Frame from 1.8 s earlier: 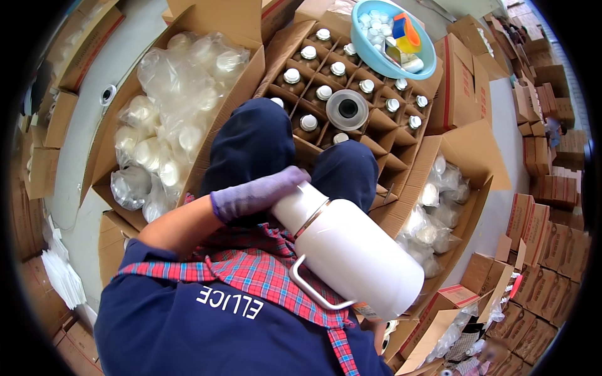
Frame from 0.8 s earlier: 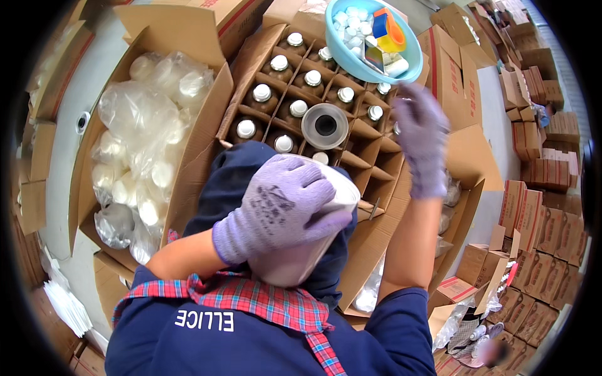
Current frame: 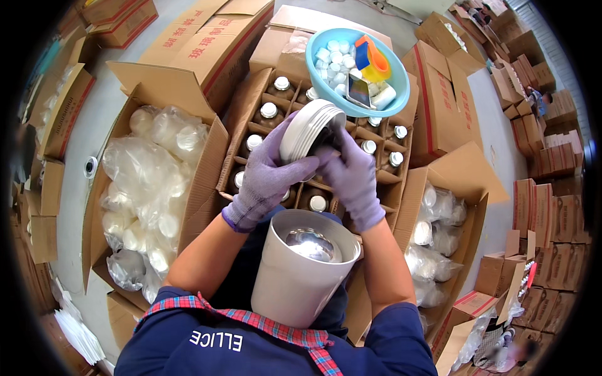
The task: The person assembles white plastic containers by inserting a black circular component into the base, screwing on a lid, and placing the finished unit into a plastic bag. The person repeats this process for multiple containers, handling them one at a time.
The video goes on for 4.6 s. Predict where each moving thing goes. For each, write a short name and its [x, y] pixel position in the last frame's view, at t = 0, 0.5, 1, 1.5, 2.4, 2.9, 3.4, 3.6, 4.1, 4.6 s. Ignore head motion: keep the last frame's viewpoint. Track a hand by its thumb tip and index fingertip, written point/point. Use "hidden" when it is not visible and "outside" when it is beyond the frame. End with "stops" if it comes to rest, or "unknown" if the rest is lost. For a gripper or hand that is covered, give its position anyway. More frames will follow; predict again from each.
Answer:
white threaded base with black center: [311, 133] [314, 142] [322, 138] [335, 202] [328, 219] [318, 226] [323, 223] [321, 221] [325, 228] [334, 240]
left hand: [311, 157]/[301, 112] [313, 160]/[304, 117] [320, 165]/[312, 120] [296, 232]/[336, 174] [273, 159]/[296, 153] [278, 204]/[284, 176] [285, 193]/[298, 177] [294, 202]/[312, 179] [296, 190]/[314, 168] [316, 228]/[344, 209]
right hand: [327, 138]/[332, 130] [323, 154]/[338, 126] [315, 162]/[336, 132] [402, 196]/[368, 161] [357, 280]/[357, 214] [374, 256]/[345, 246] [359, 262]/[350, 227] [351, 312]/[340, 230] [338, 279]/[363, 208] [372, 271]/[348, 221]

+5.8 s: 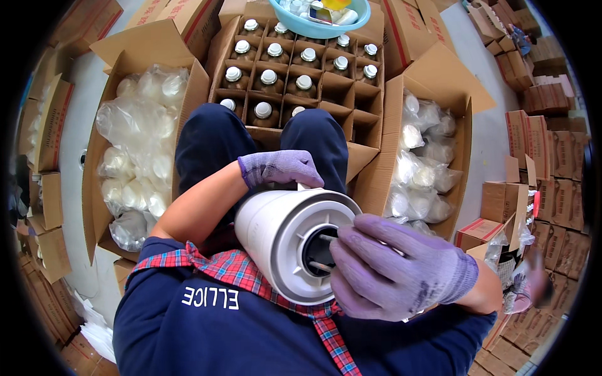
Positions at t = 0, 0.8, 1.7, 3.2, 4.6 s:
white thermos jug: [282, 240] [290, 238] [287, 237] [285, 226] [276, 152]
two-pronged metal tool: [331, 252] [349, 250] [340, 243] [338, 241] hidden
left hand: [317, 187]/[311, 191] [300, 173]/[297, 186] [303, 176]/[298, 188] [264, 201]/[281, 191] [255, 193]/[271, 167]
right hand: [354, 273]/[344, 271] [378, 267]/[376, 256] [359, 261]/[354, 241] [358, 263]/[355, 250] [362, 138]/[365, 141]

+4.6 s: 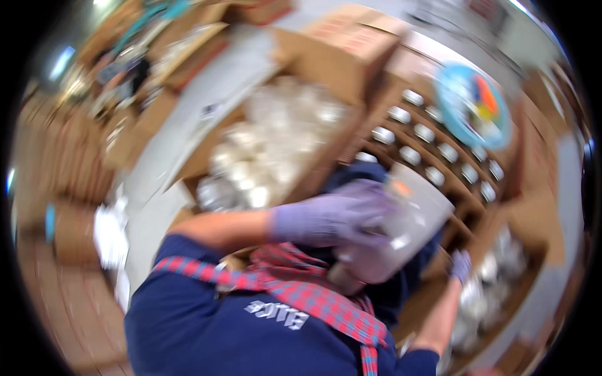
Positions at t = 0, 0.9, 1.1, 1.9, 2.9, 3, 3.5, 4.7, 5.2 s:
white thermos jug: [395, 226] [384, 243] [384, 243] [384, 243] [378, 250] [383, 239] [238, 186] [212, 172] [211, 187]
clear plastic bag: hidden [270, 197] [251, 193] [437, 135] [383, 241] [385, 233] [238, 184] [212, 172] [211, 187]
left hand: [362, 245]/[385, 234] [267, 207]/[264, 193] [261, 186]/[261, 183] [428, 104]/[432, 98] [305, 269]/[313, 267] [309, 259]/[319, 254] [219, 211]/[224, 203] [223, 187]/[223, 188] [224, 203]/[223, 198]
right hand: [452, 246]/[452, 249] [472, 247]/[484, 244] [491, 223]/[507, 209] [467, 141]/[483, 127] [371, 309]/[380, 294] [366, 328]/[368, 312] [410, 295]/[415, 279] [397, 272]/[397, 257] [401, 281]/[403, 265]

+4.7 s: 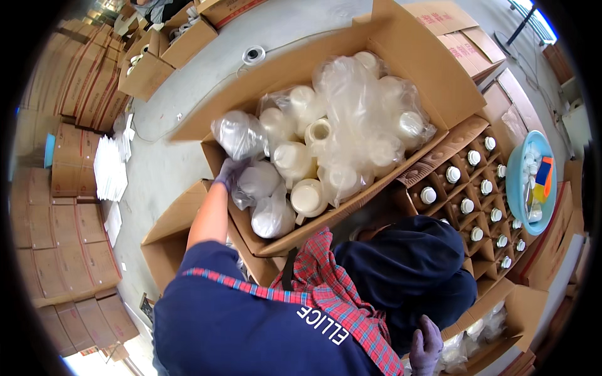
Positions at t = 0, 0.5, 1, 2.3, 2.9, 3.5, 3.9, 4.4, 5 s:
white thermos jug: [240, 135] [233, 147] [237, 148] stops
clear plastic bag: [240, 134] [233, 146] stops
cream thermos jug: [308, 197] [308, 197] [308, 197] [417, 303] [435, 283] [428, 291] [406, 336] [422, 340] outside
silvery glass liner with white stopper: [475, 235] [475, 235] [475, 235] [475, 235] [497, 239] [476, 264] [459, 282] [427, 310] [443, 348]
cream cup lid: [308, 196] [308, 196] [308, 196] hidden hidden hidden [388, 327] hidden hidden
left hand: [250, 157]/[249, 156] [244, 169]/[244, 162] [298, 211]/[301, 208] [450, 289]/[476, 247] [480, 202]/[477, 209] [453, 261]/[467, 228] [367, 332]/[407, 307] [429, 337]/[455, 331] outside
right hand: [420, 330]/[425, 317] [418, 336]/[425, 322] [415, 332]/[422, 317] [472, 284]/[486, 268] [499, 225]/[508, 222] [468, 250]/[463, 237] [428, 358]/[435, 340] [421, 359]/[432, 346] unknown

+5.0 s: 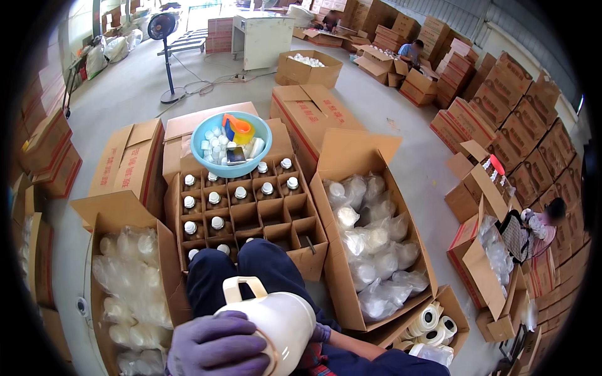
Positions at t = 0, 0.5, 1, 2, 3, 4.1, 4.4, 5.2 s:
cream thermos jug: [271, 329] [288, 292] [293, 297] [299, 303] [232, 296] [248, 305] stops
cream cup lid: hidden hidden [231, 316] [246, 326] [260, 336] stops
cream threaded base with black center: hidden hidden hidden hidden hidden [457, 303] [267, 294] [197, 240]
left hand: outside/[271, 359] [281, 317]/[250, 258] [301, 343]/[298, 290] [254, 334]/[253, 317] [206, 258]/[206, 253] [165, 297]/[165, 275] [219, 299]/[231, 267] [220, 277]/[192, 235]

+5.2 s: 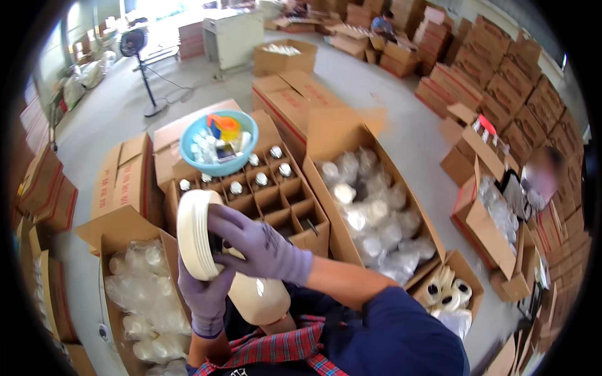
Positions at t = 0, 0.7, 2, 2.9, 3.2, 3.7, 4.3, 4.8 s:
cream thermos jug: [259, 297] [259, 297] [251, 274] [241, 255] [236, 258] [238, 254] [232, 248] [239, 259]
cream threaded base with black center: [200, 235] [211, 201] [228, 228] [231, 222] [227, 227] [237, 219] [228, 216] [242, 224]
left hand: [227, 268]/[195, 232] [222, 227]/[190, 190] [213, 235]/[227, 231] [221, 236]/[225, 220] [215, 226]/[226, 216] [223, 231]/[230, 213] [219, 221]/[224, 211] [242, 233]/[249, 224]
right hand: [220, 258]/[203, 215] [226, 222]/[224, 177] [259, 241]/[238, 228] [251, 217]/[243, 208] [250, 238]/[234, 212] [246, 220]/[241, 206] [239, 214]/[234, 192] [263, 208]/[251, 220]

